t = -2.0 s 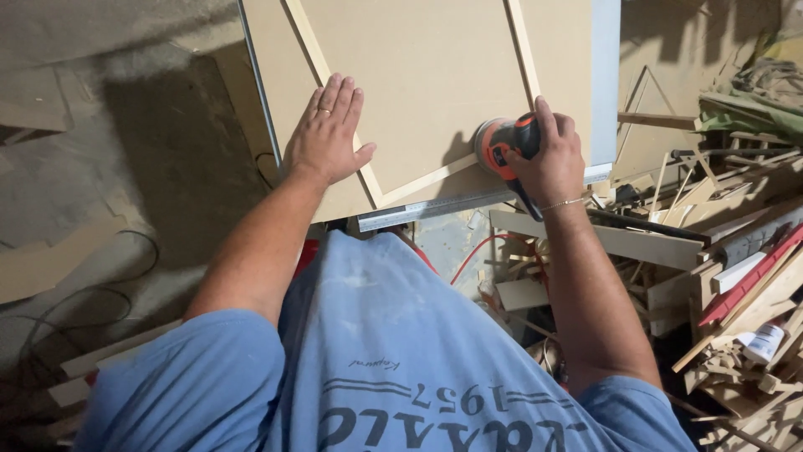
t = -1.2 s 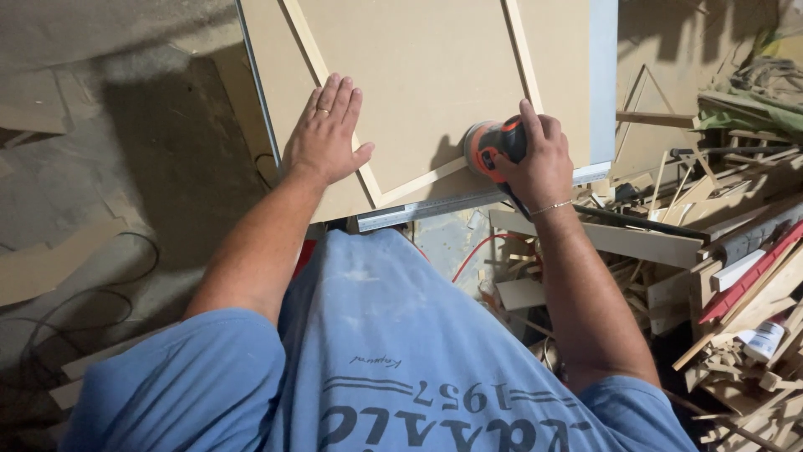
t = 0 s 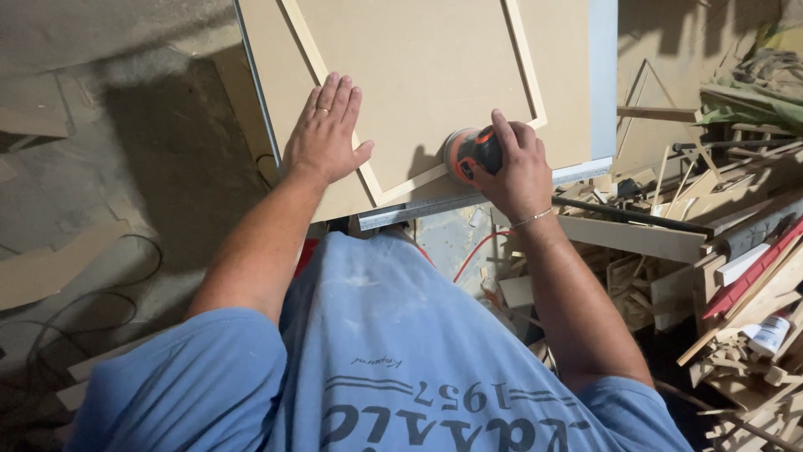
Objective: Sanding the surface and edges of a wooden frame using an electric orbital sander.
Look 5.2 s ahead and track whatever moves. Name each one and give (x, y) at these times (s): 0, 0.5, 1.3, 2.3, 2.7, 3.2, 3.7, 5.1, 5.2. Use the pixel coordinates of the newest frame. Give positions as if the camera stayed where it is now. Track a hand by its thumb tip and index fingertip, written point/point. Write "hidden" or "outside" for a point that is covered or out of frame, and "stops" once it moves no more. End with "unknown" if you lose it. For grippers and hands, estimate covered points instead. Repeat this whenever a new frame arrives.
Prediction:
orange and black orbital sander: (476, 154) (466, 157) (455, 162) (443, 168) (439, 170) (431, 175) (418, 181) (403, 187) (404, 188)
right hand: (478, 173)/(495, 114) (470, 176)/(484, 118) (460, 182)/(472, 123) (446, 187)/(456, 130) (442, 190)/(451, 134) (432, 193)/(440, 140) (421, 199)/(424, 147) (409, 208)/(406, 158) (411, 210)/(406, 159)

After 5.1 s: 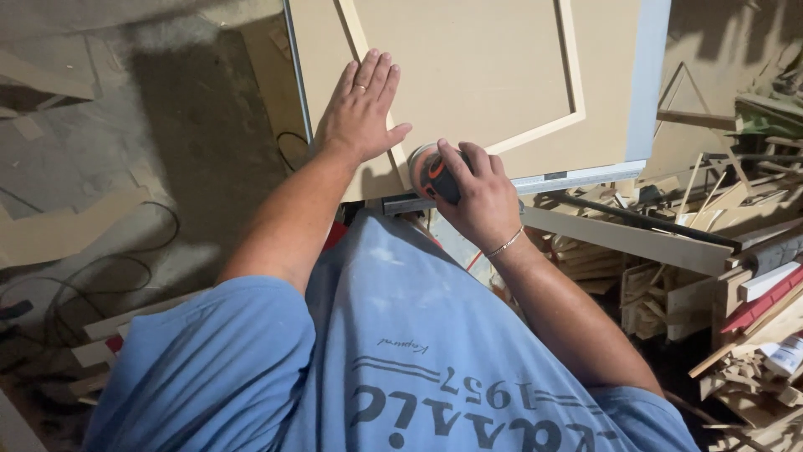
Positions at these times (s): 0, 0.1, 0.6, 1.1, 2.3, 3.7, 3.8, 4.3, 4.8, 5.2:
orange and black orbital sander: (435, 173) (436, 174) (431, 176) (428, 177) (410, 178) (419, 183) (415, 182) (396, 173) stops
light wooden frame: (463, 80) (464, 81) (463, 81) (462, 82) (462, 82) (460, 76) (459, 77) (455, 70) stops
left hand: (411, 125)/(396, 64) (411, 125)/(397, 65) (411, 126)/(396, 64) (412, 125)/(397, 64) (412, 125)/(397, 65) (403, 104)/(383, 50) (403, 104)/(383, 50) (402, 103)/(384, 51) (406, 109)/(386, 52) (407, 109)/(387, 53)
right hand: (438, 195)/(442, 143) (440, 197)/(442, 145) (430, 198)/(434, 149) (430, 200)/(431, 148) (412, 205)/(411, 151) (424, 205)/(420, 153) (417, 202)/(414, 152) (405, 191)/(398, 137) stops

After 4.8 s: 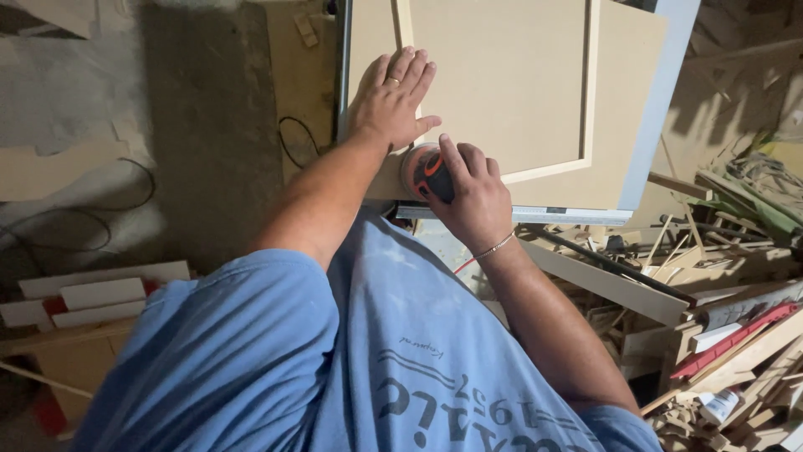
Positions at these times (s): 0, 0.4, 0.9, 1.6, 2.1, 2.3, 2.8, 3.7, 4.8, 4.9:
orange and black orbital sander: (429, 173) (430, 175) (444, 177) (438, 179) (442, 188) (449, 193) (439, 185) (442, 183) (439, 175) (439, 170)
right hand: (434, 193)/(444, 139) (432, 196)/(445, 141) (434, 202)/(468, 139) (434, 199)/(457, 142) (441, 210)/(461, 154) (448, 214)/(469, 160) (440, 206)/(458, 153) (442, 204)/(460, 151) (435, 195)/(455, 141) (436, 188)/(457, 134)

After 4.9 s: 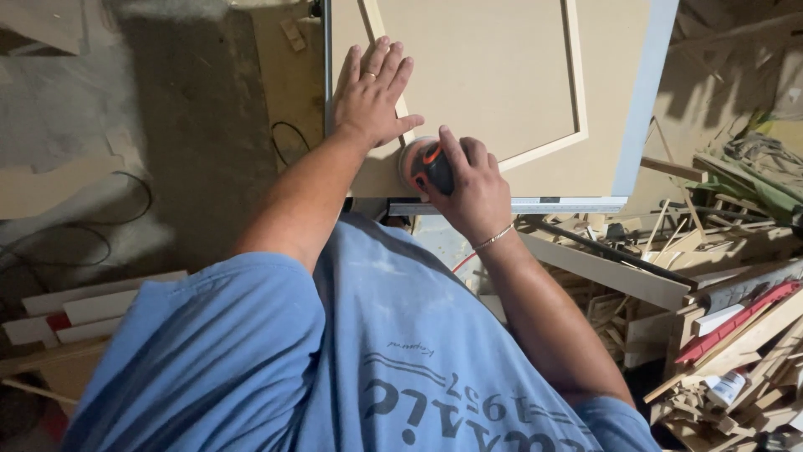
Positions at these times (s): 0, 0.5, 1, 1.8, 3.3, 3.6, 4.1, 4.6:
orange and black orbital sander: (428, 166) (424, 162) (433, 190) (500, 172) (432, 167) (430, 166) (430, 162) (448, 184)
right hand: (426, 184)/(442, 129) (431, 183)/(438, 126) (440, 215)/(442, 161) (502, 192)/(533, 135) (433, 187)/(448, 130) (430, 187)/(443, 130) (433, 183)/(443, 125) (452, 207)/(466, 156)

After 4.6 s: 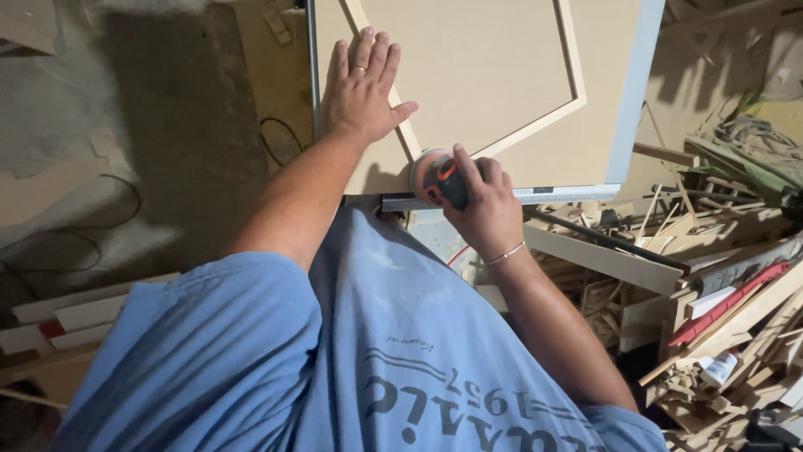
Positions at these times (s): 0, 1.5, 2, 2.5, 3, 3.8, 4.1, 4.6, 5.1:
orange and black orbital sander: (440, 178) (437, 180) (425, 161) (421, 159) (433, 181) (483, 170) (499, 165) (457, 184) (432, 174)
right hand: (445, 200)/(457, 149) (437, 200)/(453, 148) (428, 183)/(442, 122) (425, 180)/(437, 120) (433, 201)/(447, 149) (483, 188)/(512, 137) (502, 183)/(534, 128) (463, 207)/(479, 154) (436, 197)/(448, 139)

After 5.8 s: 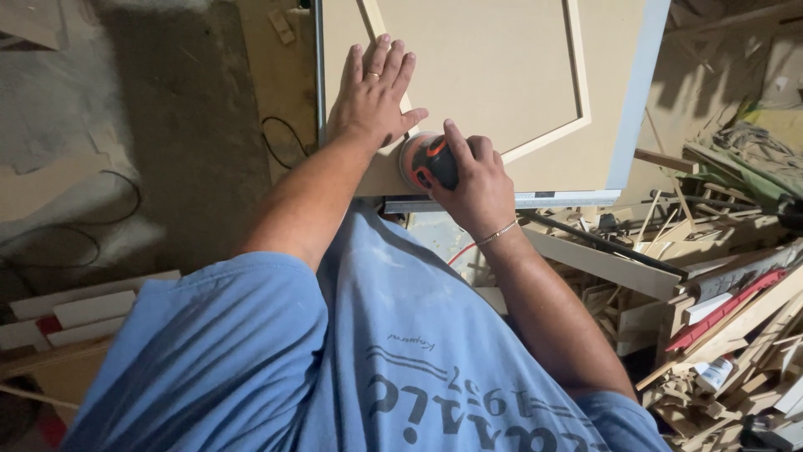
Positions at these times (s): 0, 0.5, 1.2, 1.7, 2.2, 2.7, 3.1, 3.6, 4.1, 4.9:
orange and black orbital sander: (429, 162) (453, 185) (459, 179) (482, 170) (511, 162) (540, 158) (563, 154) (569, 151) (536, 161) (475, 182)
right hand: (434, 186)/(448, 123) (458, 209)/(471, 154) (457, 199)/(480, 149) (478, 188)/(507, 137) (510, 181)/(541, 128) (538, 168)/(580, 121) (560, 157)/(609, 114) (570, 157)/(614, 113) (538, 176)/(575, 125) (470, 209)/(487, 155)

